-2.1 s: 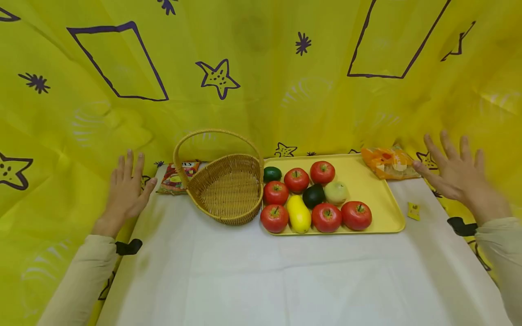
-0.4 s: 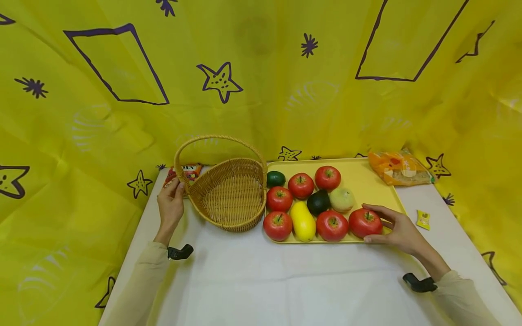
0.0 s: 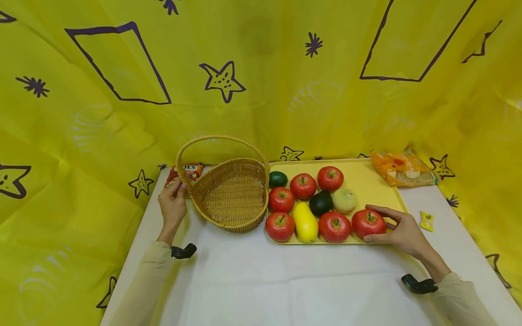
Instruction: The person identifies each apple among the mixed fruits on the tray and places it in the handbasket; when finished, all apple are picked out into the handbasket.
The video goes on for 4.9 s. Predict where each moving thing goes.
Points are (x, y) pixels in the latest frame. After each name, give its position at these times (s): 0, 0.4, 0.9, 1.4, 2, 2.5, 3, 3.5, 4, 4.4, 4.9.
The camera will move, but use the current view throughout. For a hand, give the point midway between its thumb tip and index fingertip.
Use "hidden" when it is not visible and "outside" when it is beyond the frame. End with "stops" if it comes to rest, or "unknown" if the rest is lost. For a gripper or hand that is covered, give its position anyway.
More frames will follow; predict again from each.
red apple: (369, 225) (370, 210) (327, 197) (281, 192) (237, 189) (222, 181) (221, 179) (220, 182) stops
right hand: (370, 222) (373, 208) (331, 195) (284, 190) (236, 188) (223, 180) stops

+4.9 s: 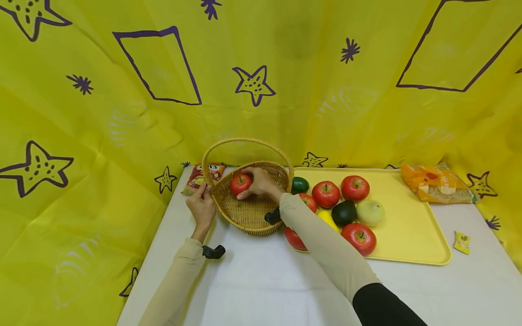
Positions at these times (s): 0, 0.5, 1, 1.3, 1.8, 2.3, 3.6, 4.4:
red apple: (355, 188) (355, 188) (355, 188) (355, 188) (355, 188) (355, 188) (360, 185) (355, 175)
right hand: (243, 184) (253, 188) (290, 193) (326, 181) (360, 175) (363, 184) (364, 181) (360, 171)

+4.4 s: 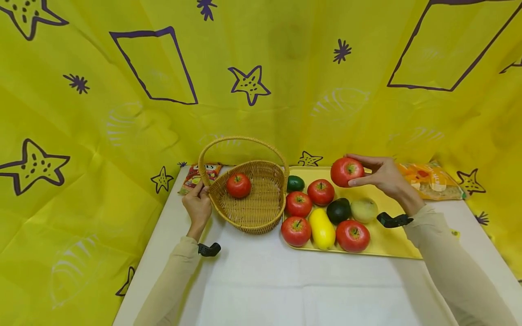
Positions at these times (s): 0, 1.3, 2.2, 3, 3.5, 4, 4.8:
red apple: (347, 172) (287, 194) (253, 186) (249, 179) (256, 173) (259, 179) (258, 180)
right hand: (353, 169) (291, 191) (256, 183) (250, 176) (257, 168) (261, 175) (261, 174)

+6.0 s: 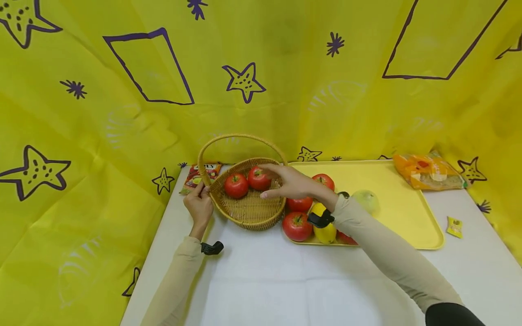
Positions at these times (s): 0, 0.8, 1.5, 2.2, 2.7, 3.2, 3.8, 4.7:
red apple: (347, 238) (347, 238) (347, 238) (357, 231) (353, 223) (323, 203) (280, 195) (243, 194)
right hand: (263, 180) (349, 210) (359, 232) (357, 231) (352, 220) (324, 197) (282, 192) (245, 193)

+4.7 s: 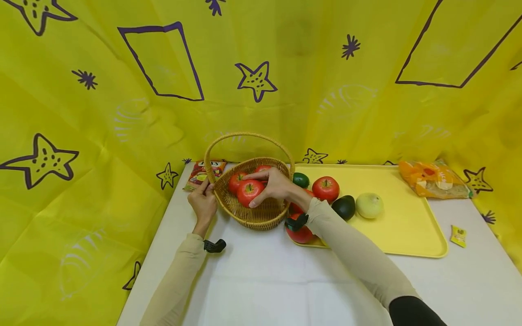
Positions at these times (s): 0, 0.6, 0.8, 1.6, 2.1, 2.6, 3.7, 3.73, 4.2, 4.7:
red apple: (251, 193) (247, 194) (245, 194) (244, 205) (245, 207) stops
right hand: (251, 192) (246, 194) (245, 193) (244, 201) (244, 205) (247, 206) (250, 204) (251, 203) (271, 199) (323, 171)

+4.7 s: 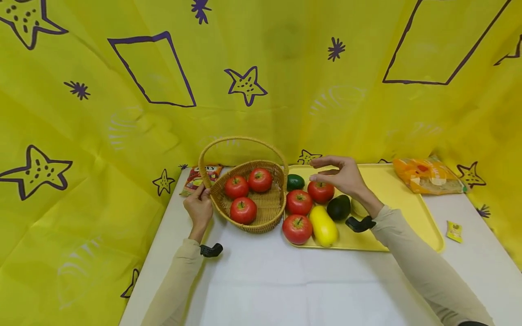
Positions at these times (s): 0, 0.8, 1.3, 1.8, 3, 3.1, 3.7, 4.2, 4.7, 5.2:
red apple: (321, 191) (321, 191) (320, 191) (322, 189) (294, 197) (291, 197) (272, 200) (264, 203) stops
right hand: (316, 171) (323, 184) (322, 188) (324, 186) (298, 195) (295, 196) (276, 201) (267, 202) (265, 204) (266, 206)

